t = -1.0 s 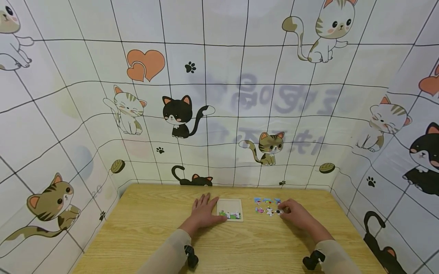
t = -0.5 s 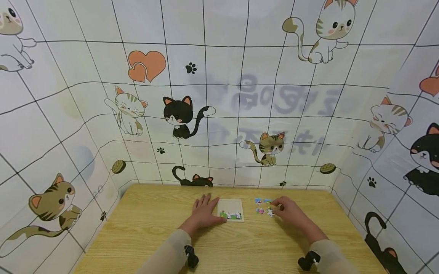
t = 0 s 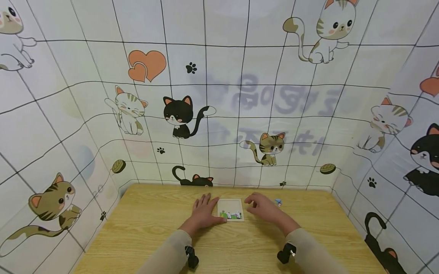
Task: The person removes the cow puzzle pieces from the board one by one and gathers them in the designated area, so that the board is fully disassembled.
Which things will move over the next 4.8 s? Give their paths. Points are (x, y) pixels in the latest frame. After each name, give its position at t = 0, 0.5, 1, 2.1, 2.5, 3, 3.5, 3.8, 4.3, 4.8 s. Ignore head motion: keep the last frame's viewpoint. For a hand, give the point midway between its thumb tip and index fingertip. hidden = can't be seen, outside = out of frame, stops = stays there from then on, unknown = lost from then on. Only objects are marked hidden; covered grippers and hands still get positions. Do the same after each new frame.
right hand: (249, 206) (230, 211) (226, 214) (226, 214) (226, 214) (226, 214) (226, 215) (226, 213) (228, 213) (230, 211)

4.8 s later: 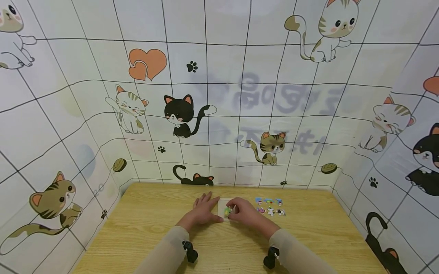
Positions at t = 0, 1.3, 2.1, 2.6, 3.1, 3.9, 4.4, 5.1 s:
green grass puzzle piece: (228, 211) (257, 213) (262, 216) (262, 220) (261, 220) (261, 220) (260, 220) hidden
right hand: (231, 211) (259, 213) (265, 216) (265, 220) (264, 220) (264, 218) (261, 216) (243, 213)

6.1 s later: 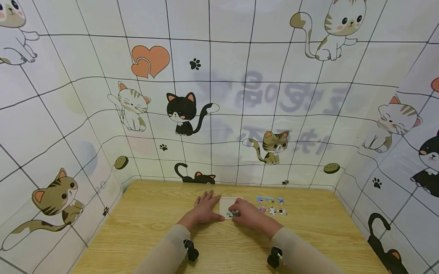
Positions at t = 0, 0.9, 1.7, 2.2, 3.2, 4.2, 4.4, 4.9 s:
cow front legs puzzle piece: (233, 214) (233, 214) (233, 213) (233, 213) (241, 212) (262, 213) (265, 213) (271, 216)
right hand: (233, 215) (234, 214) (234, 214) (234, 215) (240, 212) (262, 214) (266, 214) (271, 217)

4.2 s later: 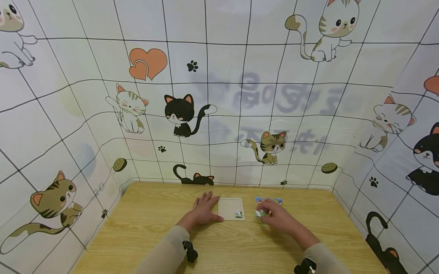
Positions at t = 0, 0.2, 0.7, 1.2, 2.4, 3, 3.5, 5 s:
cow front legs puzzle piece: (261, 213) (264, 214) (269, 216) (272, 219) (272, 220) (272, 220) hidden hidden
right hand: (261, 214) (264, 215) (269, 218) (273, 220) (274, 222) (274, 222) (268, 216) (239, 215)

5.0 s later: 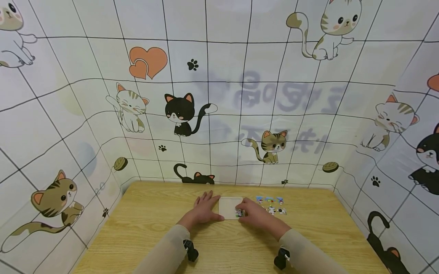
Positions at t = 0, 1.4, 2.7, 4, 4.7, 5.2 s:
cow hind legs puzzle piece: (239, 213) (240, 213) (253, 212) (278, 215) (283, 217) (285, 219)
right hand: (240, 214) (240, 214) (253, 214) (274, 215) (285, 218) (288, 220)

